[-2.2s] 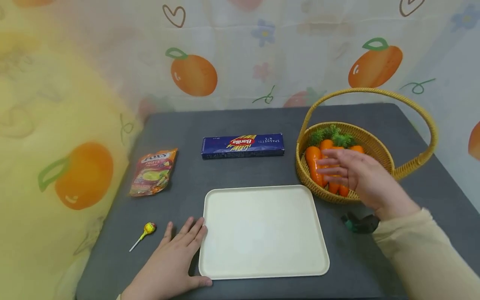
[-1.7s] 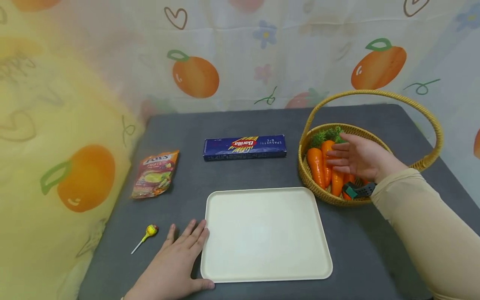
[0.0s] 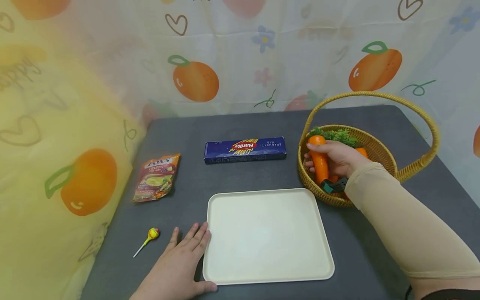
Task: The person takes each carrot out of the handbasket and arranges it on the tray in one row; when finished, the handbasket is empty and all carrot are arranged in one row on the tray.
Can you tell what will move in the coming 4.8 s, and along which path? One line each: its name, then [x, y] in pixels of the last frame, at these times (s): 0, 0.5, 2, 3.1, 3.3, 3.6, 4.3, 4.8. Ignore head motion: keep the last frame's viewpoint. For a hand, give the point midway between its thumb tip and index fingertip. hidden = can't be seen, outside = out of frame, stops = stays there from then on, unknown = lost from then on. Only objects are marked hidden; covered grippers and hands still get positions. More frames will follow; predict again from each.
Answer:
orange carrot with green top: [319, 159] [333, 163] [215, 233] stops
orange carrot with green top: [336, 175] [336, 175] [336, 175] [336, 175] [334, 168] [321, 165] [314, 160] [324, 157]
right hand: [300, 146] [315, 142] [228, 211] [350, 155] [337, 152] [323, 146] [305, 142] [306, 139]

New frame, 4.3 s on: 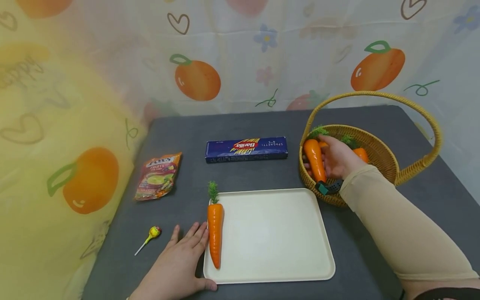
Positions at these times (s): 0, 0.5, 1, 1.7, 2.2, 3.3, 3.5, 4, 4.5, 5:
orange carrot with green top: [315, 159] [323, 156] [327, 170] [253, 225] [237, 227] [232, 229] stops
right hand: [307, 142] [307, 138] [313, 144] [243, 199] [239, 202] [250, 201] [269, 180] [340, 138] [334, 148] [316, 143]

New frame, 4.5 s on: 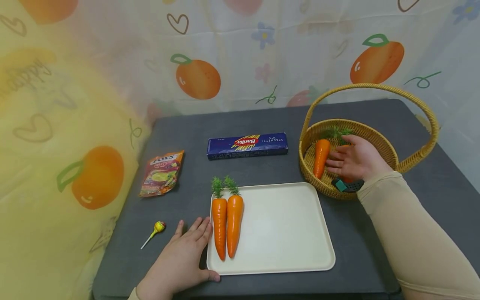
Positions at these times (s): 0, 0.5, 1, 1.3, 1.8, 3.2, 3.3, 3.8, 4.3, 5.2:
orange carrot with green top: [321, 157] [315, 153] [315, 151] [319, 149] [319, 164] [247, 222] stops
orange carrot with green top: [348, 178] [348, 178] [348, 178] [348, 178] [348, 178] [348, 178] [348, 178] [348, 178] [348, 178] [311, 157]
right hand: [334, 142] [316, 138] [302, 137] [307, 130] [310, 140] [251, 199] [252, 200] [292, 164] [369, 136] [316, 142]

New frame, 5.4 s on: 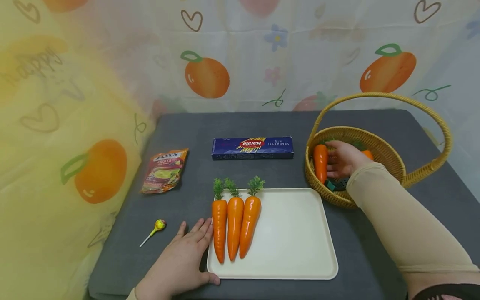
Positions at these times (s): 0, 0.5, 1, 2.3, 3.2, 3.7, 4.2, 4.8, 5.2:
orange carrot with green top: [321, 162] [321, 161] [339, 150] [272, 225] [265, 228] stops
orange carrot with green top: [367, 156] [367, 156] [367, 156] [367, 156] [367, 156] [367, 156] [363, 167] [328, 167] [324, 165]
right hand: [319, 148] [305, 148] [325, 131] [274, 200] [293, 193] unknown

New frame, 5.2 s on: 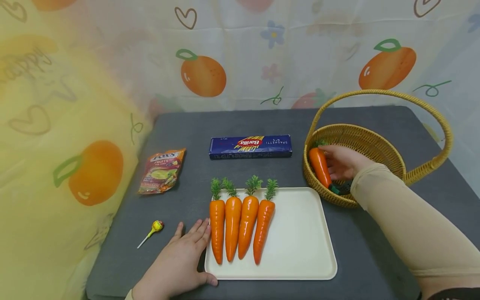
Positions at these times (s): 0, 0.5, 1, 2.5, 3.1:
orange carrot with green top: [320, 167] [324, 161] [340, 165] [285, 230] [282, 230]
right hand: [310, 153] [305, 150] [326, 145] [289, 206] [287, 211]

